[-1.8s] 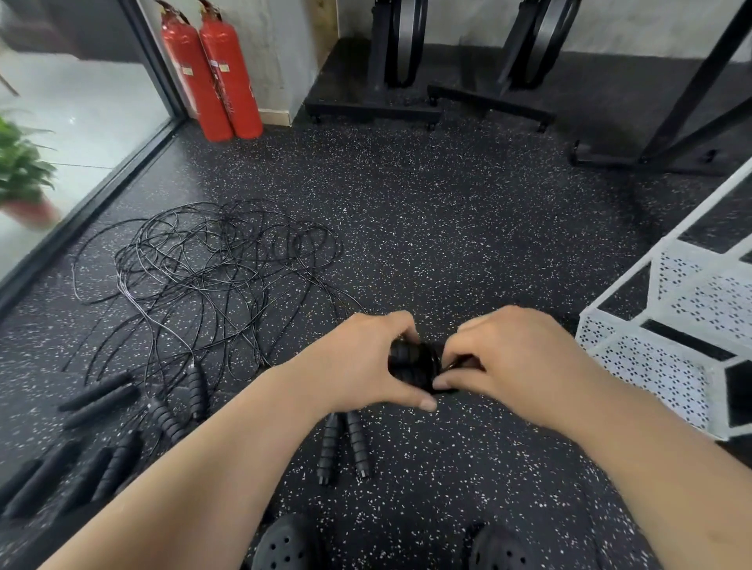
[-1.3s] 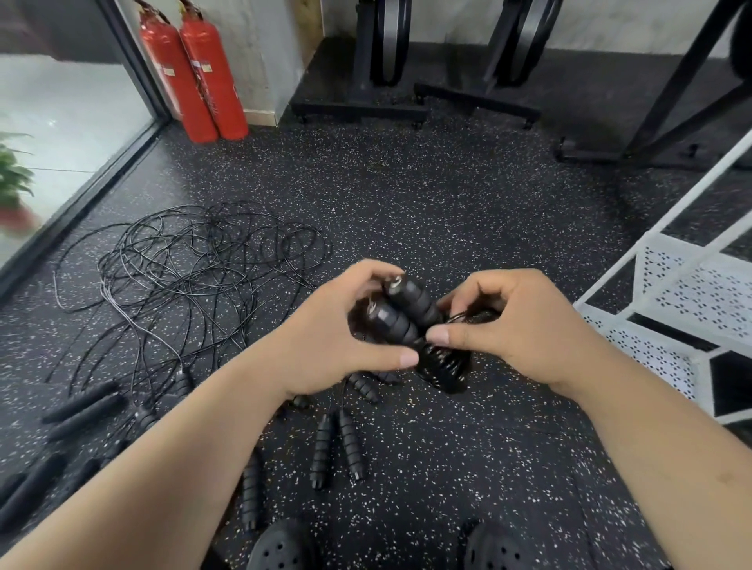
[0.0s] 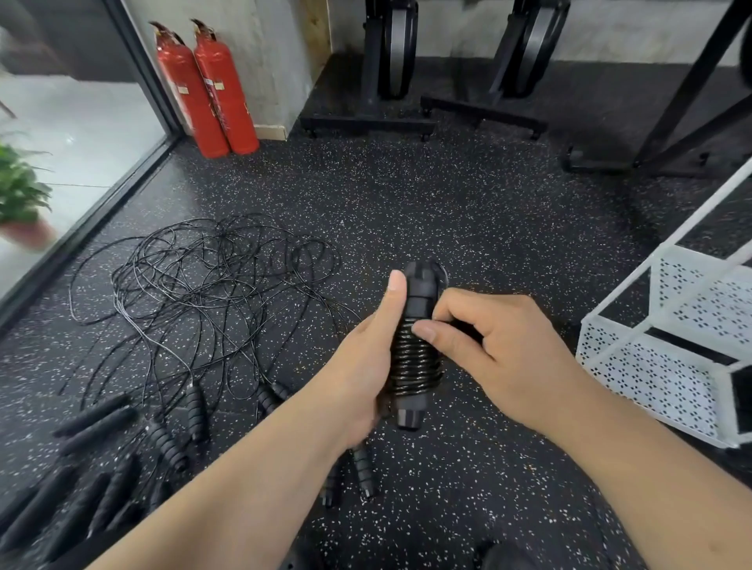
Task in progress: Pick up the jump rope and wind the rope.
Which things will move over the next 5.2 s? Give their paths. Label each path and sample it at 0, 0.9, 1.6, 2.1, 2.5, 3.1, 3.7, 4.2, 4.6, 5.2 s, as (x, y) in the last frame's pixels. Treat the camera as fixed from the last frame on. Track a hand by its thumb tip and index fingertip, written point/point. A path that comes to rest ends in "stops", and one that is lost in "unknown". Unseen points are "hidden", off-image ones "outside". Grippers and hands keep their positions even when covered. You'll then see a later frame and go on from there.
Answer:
black jump rope with foam handles: (415, 349) (402, 328) (410, 332) (410, 329) (411, 328) (420, 333) (417, 339) (405, 335) (401, 338) (391, 328)
left hand: (407, 275)/(449, 324) (380, 266)/(428, 296) (390, 272)/(437, 310) (392, 280)/(424, 294) (399, 282)/(422, 297) (406, 284)/(427, 302) (424, 282)/(451, 322) (427, 305)/(436, 313) (425, 297)/(438, 319) (400, 282)/(389, 325)
right hand: (419, 324)/(442, 348) (443, 302)/(433, 300) (436, 296)/(427, 282) (425, 310)/(417, 284) (429, 301)/(425, 286) (430, 298)/(452, 272) (446, 300)/(457, 282) (453, 300)/(443, 277) (437, 317)/(435, 300) (385, 364)/(385, 383)

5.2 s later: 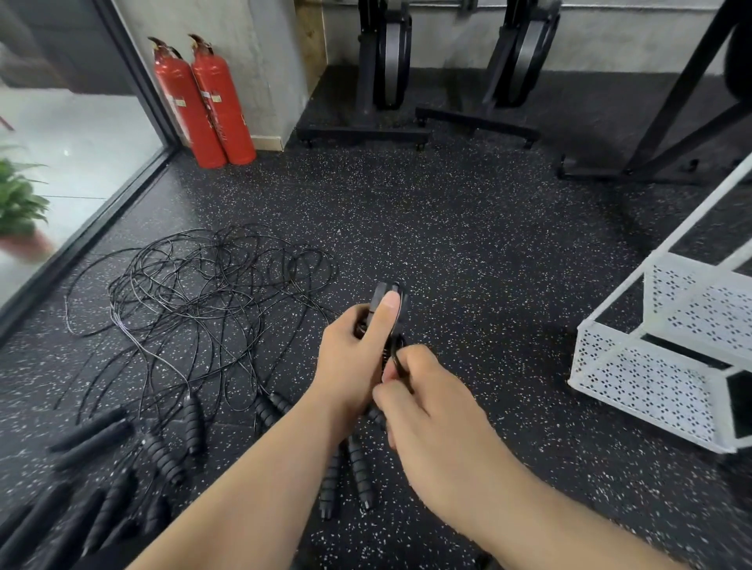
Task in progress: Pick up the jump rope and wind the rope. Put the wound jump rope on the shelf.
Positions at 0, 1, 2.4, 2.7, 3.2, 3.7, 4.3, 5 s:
black jump rope with foam handles: (388, 341) (672, 422) hidden hidden outside hidden hidden hidden
left hand: (396, 294)/(386, 337) (588, 287)/(547, 313) unknown
right hand: (382, 377)/(382, 397) (670, 273)/(603, 274) unknown

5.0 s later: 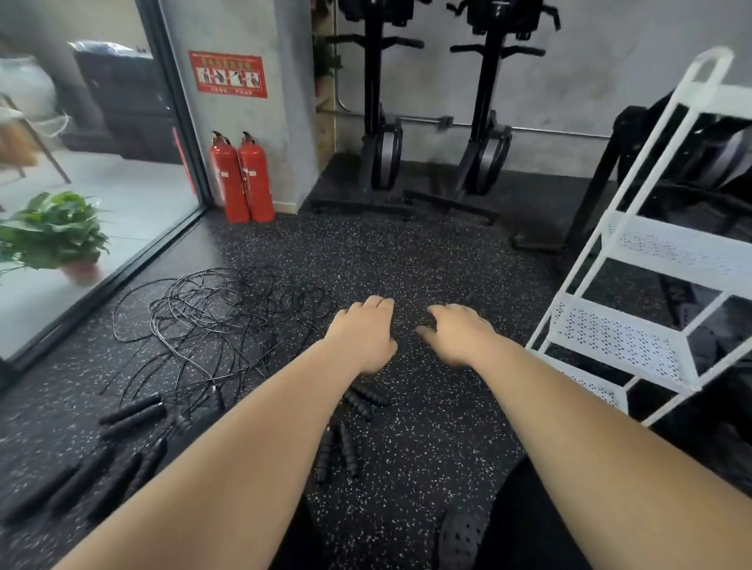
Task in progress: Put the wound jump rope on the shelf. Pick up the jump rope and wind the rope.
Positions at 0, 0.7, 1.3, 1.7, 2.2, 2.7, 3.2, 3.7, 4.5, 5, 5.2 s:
black jump rope with foam handles: (363, 398) (363, 398) (363, 398) (352, 393) (353, 390) (355, 388) (398, 307) (431, 279) (399, 309) stops
left hand: (392, 338)/(387, 294) (348, 402)/(342, 385) (343, 412)/(340, 388) (345, 403)/(339, 388) (341, 407)/(338, 395) (342, 399)/(337, 390) (358, 347)/(352, 332) (422, 265)/(417, 272) (387, 290)/(396, 284) stops
right hand: (417, 325)/(432, 309) (372, 393)/(380, 382) (351, 399)/(362, 377) (361, 404)/(368, 386) (348, 403)/(365, 380) (348, 398)/(371, 380) (385, 314)/(414, 303) (413, 295)/(449, 267) (409, 306)/(407, 280) (405, 306)/(408, 281) (401, 309)/(409, 283)

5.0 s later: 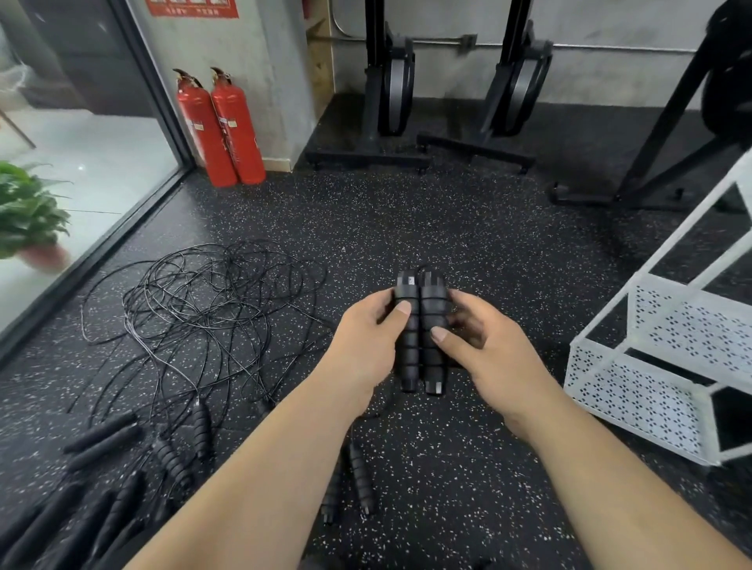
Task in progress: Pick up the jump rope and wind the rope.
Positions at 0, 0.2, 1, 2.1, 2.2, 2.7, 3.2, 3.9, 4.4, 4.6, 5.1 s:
black jump rope with foam handles: (421, 333) (419, 334) (437, 363) (419, 359) (412, 354) (345, 299) (400, 338) (413, 353) (380, 326) (421, 358) (403, 344)
left hand: (401, 304)/(419, 294) (400, 306)/(419, 295) (436, 395)/(425, 355) (452, 347)/(452, 332) (444, 338)/(448, 321) (372, 281)/(377, 250) (427, 318)/(436, 295) (442, 333)/(455, 310) (412, 308)/(413, 278) (454, 340)/(458, 314) (438, 328)/(438, 295)
right hand: (437, 334)/(441, 292) (430, 338)/(442, 293) (467, 370)/(430, 318) (444, 340)/(432, 340) (437, 336)/(423, 330) (496, 279)/(482, 287) (440, 327)/(437, 339) (444, 321)/(431, 324) (480, 293)/(468, 307) (449, 318)/(440, 323) (457, 314)/(450, 321)

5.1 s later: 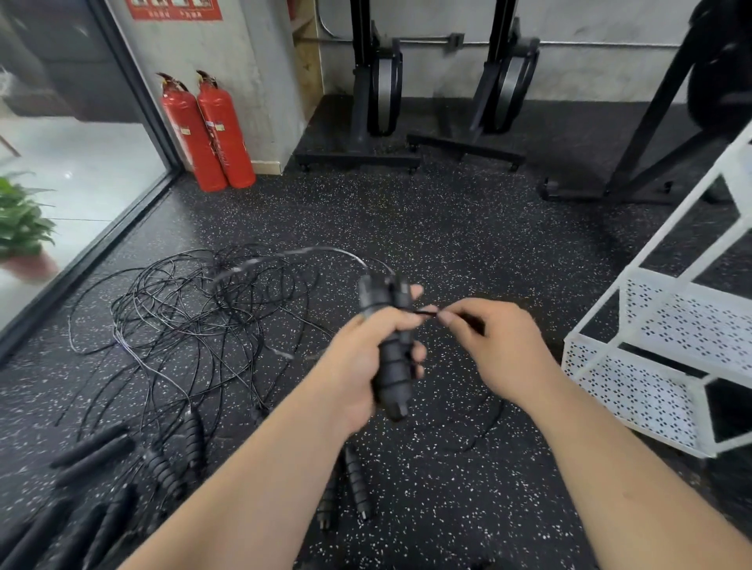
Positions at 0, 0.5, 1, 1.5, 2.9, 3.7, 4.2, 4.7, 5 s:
black jump rope with foam handles: (391, 347) (347, 320) (337, 311) (375, 331) (404, 335) (399, 337) (358, 320) (351, 317) (365, 326)
left hand: (425, 330)/(426, 296) (374, 299)/(377, 276) (362, 289)/(364, 270) (398, 309)/(404, 289) (425, 353)/(392, 315) (446, 313)/(415, 327) (365, 275)/(361, 283) (354, 272)/(346, 289) (345, 268)/(362, 304)
right hand: (445, 314)/(438, 322) (460, 306)/(455, 327) (449, 315)/(441, 332) (438, 329)/(437, 344) (455, 327)/(421, 287) (454, 298)/(437, 287) (406, 329)/(394, 315) (403, 329)/(381, 327) (380, 346)/(392, 334)

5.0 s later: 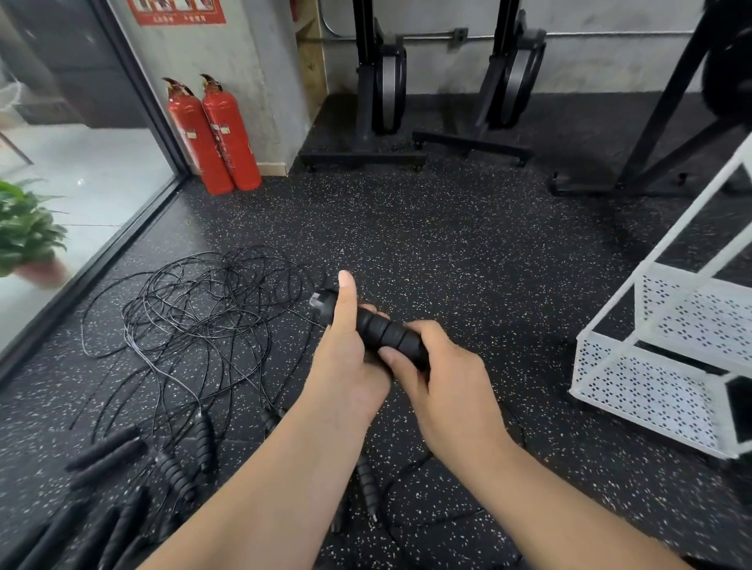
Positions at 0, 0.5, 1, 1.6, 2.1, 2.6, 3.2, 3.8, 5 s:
black jump rope with foam handles: (374, 329) (431, 312) (435, 364) (357, 330) (437, 402) (432, 335) (416, 378) (474, 380) (451, 391)
left hand: (352, 270)/(370, 307) (405, 304)/(366, 301) (433, 370)/(415, 342) (358, 346)/(337, 329) (417, 405)/(420, 381) (440, 360)/(421, 336) (399, 386)/(396, 358) (491, 422)/(464, 378) (439, 408)/(435, 365)
right hand: (389, 350)/(401, 337) (452, 303)/(458, 334) (433, 347)/(449, 371) (423, 360)/(417, 347) (445, 368)/(444, 361) (464, 322)/(454, 349) (419, 366)/(428, 364) (467, 335)/(490, 362) (455, 359)/(466, 358)

